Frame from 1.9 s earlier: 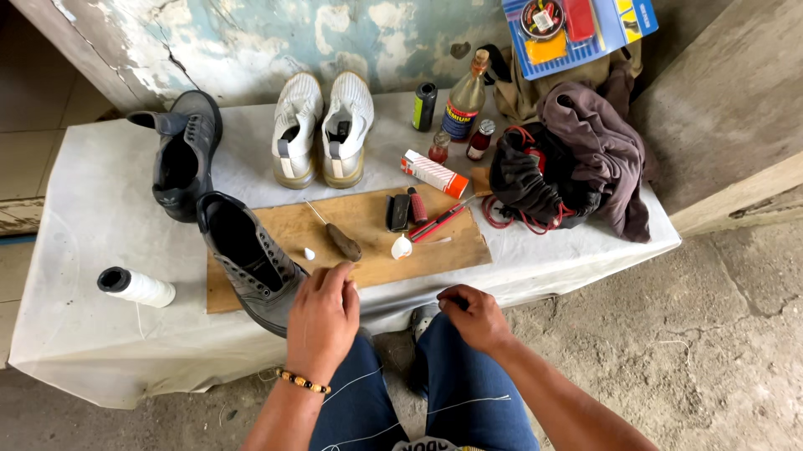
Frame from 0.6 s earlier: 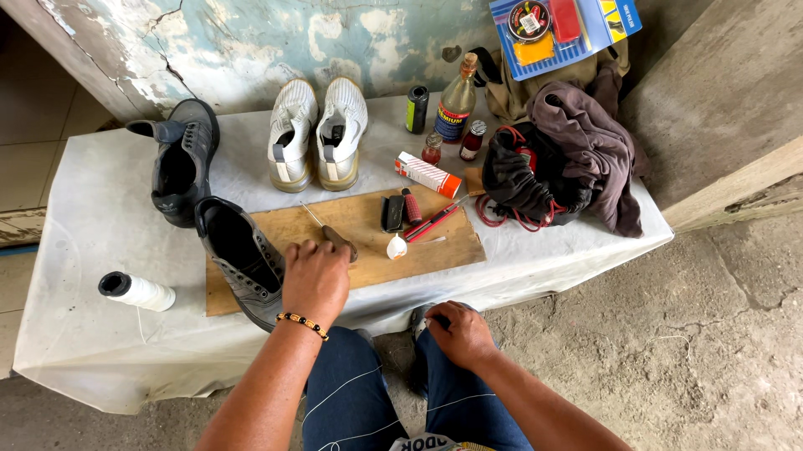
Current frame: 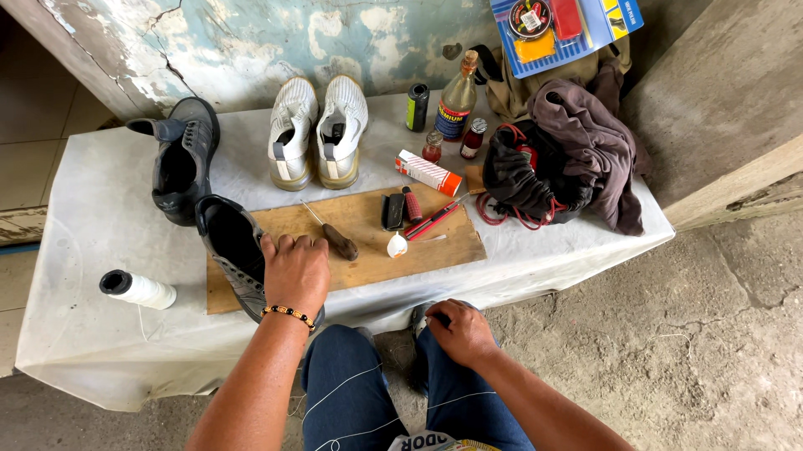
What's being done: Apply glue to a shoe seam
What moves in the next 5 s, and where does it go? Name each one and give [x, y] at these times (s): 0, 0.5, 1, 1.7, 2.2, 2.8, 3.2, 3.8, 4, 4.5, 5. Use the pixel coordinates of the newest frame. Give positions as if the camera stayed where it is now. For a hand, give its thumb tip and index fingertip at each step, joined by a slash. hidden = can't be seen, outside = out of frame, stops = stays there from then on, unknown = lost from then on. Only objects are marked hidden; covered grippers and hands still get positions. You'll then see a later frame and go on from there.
left hand: [316, 256]/[317, 258] [315, 257]/[317, 260] [319, 259]/[319, 260] [383, 277]/[376, 251] [399, 256]/[396, 241] [402, 258]/[396, 241] [403, 259]/[398, 243] [404, 259]/[397, 242] [404, 258]/[398, 243] [404, 258]/[396, 240] [398, 255]/[389, 235]
right hand: [431, 315]/[426, 312] [431, 316]/[427, 312] [403, 264]/[410, 226] [387, 260]/[387, 240] [407, 259]/[397, 244] [446, 189]/[445, 170] [444, 190]/[446, 165] [452, 189]/[446, 166] [454, 190]/[447, 168] [450, 184]/[447, 161] [446, 228]/[440, 210]

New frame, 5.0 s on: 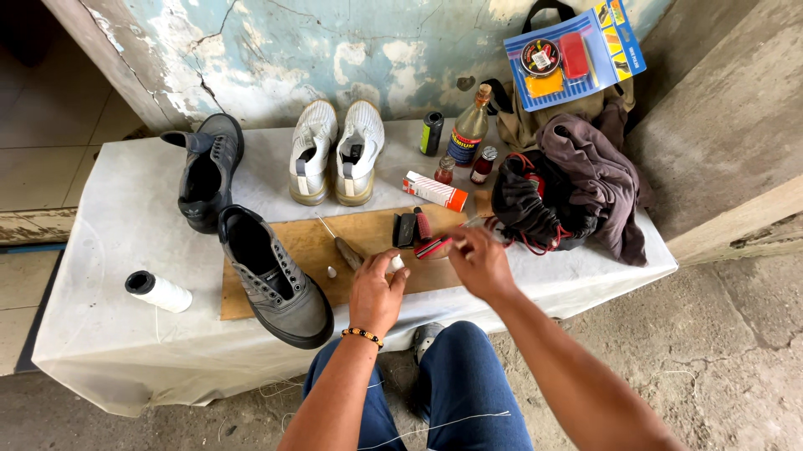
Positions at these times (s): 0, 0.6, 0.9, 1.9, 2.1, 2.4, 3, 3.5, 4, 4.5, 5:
left hand: [406, 272]/[398, 252] [398, 281]/[386, 254] [392, 297]/[380, 265] [414, 376]/[410, 370] [413, 378]/[409, 373] [401, 382]/[399, 372] [407, 383]/[404, 373] [416, 391]/[410, 383] [398, 361]/[400, 357] [403, 282]/[383, 254] [401, 272]/[392, 257]
right hand: [453, 249]/[448, 231] [442, 340]/[436, 334] [441, 340]/[435, 335] [443, 341]/[437, 335] [442, 343]/[437, 338] [442, 349]/[438, 342] [452, 363]/[450, 357] [448, 362]/[445, 356] [447, 358]/[443, 353] [426, 312]/[423, 303] [401, 274]/[396, 258]

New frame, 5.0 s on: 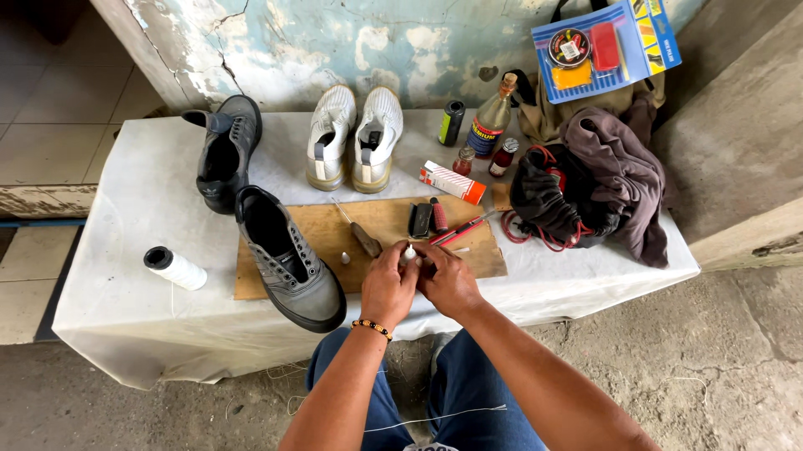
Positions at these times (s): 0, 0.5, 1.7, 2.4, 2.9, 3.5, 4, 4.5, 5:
gray sneaker with black sole: [289, 261] [292, 261] [326, 261] [345, 268] [339, 274] [338, 271] [338, 274] stops
small white glue bottle: [409, 254] [410, 259] [414, 273] [452, 268] [446, 272] [446, 274] [443, 275] stops
left hand: [416, 259]/[407, 243] [311, 231]/[283, 206] [324, 256]/[328, 253] [377, 268]/[363, 248] [380, 275]/[369, 256] [379, 274]/[374, 259] [379, 271]/[370, 255] [376, 275]/[369, 259] [378, 279]/[370, 263]
right hand: [416, 261]/[411, 244] [407, 270]/[410, 252] [409, 285]/[412, 266] [439, 276]/[444, 256] [436, 282]/[439, 261] [437, 283]/[440, 262] [432, 284]/[436, 262] stops

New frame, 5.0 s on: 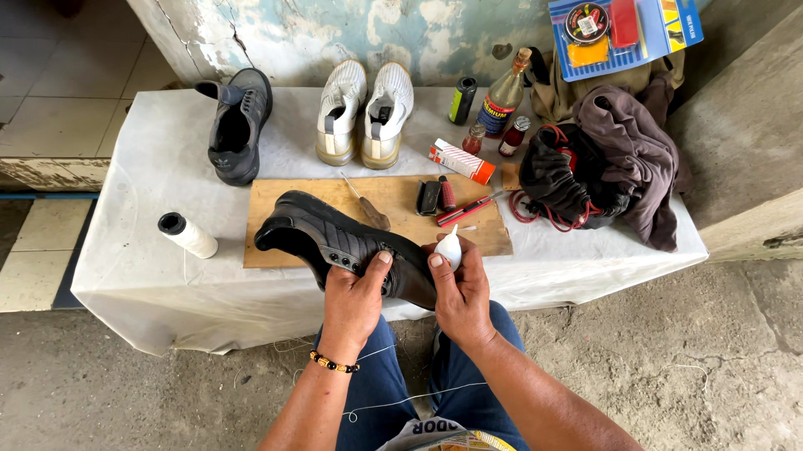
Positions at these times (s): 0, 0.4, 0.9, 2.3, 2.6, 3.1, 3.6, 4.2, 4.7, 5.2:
gray sneaker with black sole: [346, 248] [346, 245] [350, 249] [359, 222] [343, 216] [298, 177] [308, 203] [300, 205] stops
small white glue bottle: [448, 249] [448, 247] [455, 252] [458, 222] [442, 217] [421, 203] [405, 211] stops
left hand: [386, 248]/[379, 234] [387, 244]/[380, 229] [392, 252]/[384, 239] [398, 218]/[392, 211] [375, 216]/[371, 212] [329, 180]/[314, 186] [331, 196]/[321, 205] [320, 203]/[313, 206] [327, 208]/[314, 208] [325, 208]/[314, 208]
right hand: [439, 258]/[443, 238] [438, 255]/[442, 234] [446, 261]/[449, 239] [447, 229]/[452, 211] [436, 225]/[442, 208] [413, 210]/[421, 196] [396, 216]/[407, 206] [400, 221]/[408, 207] [414, 228]/[413, 206] [475, 175]/[484, 154]

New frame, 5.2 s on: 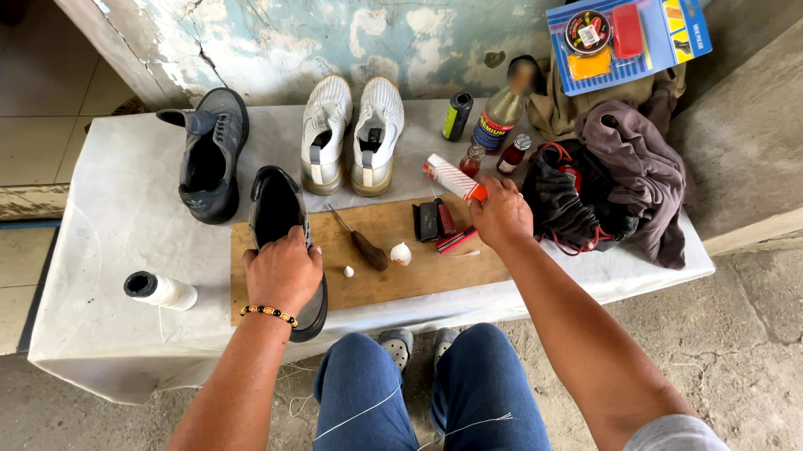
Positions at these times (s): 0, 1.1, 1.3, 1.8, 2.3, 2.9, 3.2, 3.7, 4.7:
right hand: [474, 203]/[482, 178] [472, 207]/[476, 182] [467, 228]/[467, 205] [443, 297]/[443, 282] [433, 334]/[429, 327] [452, 324]/[449, 319] [448, 329]/[447, 324] [450, 324]/[444, 322] [392, 260]/[395, 241]

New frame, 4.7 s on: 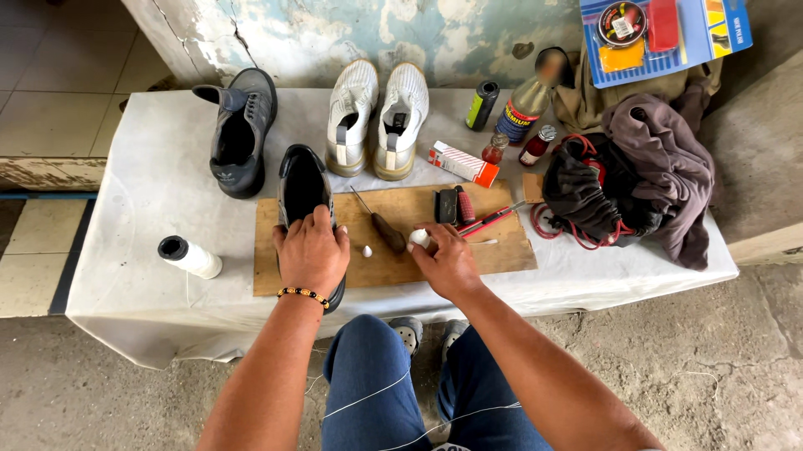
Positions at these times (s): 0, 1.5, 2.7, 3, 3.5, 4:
left hand: [340, 231]/[326, 228] [340, 232]/[323, 220] [340, 230]/[322, 220] [340, 229]/[321, 221] [341, 230]/[324, 223] [354, 276]/[342, 240]
right hand: [412, 244]/[417, 225] [415, 245]/[424, 227] [427, 262]/[440, 232] [456, 281]/[467, 254] [476, 306]/[473, 298] [472, 320]/[467, 310]

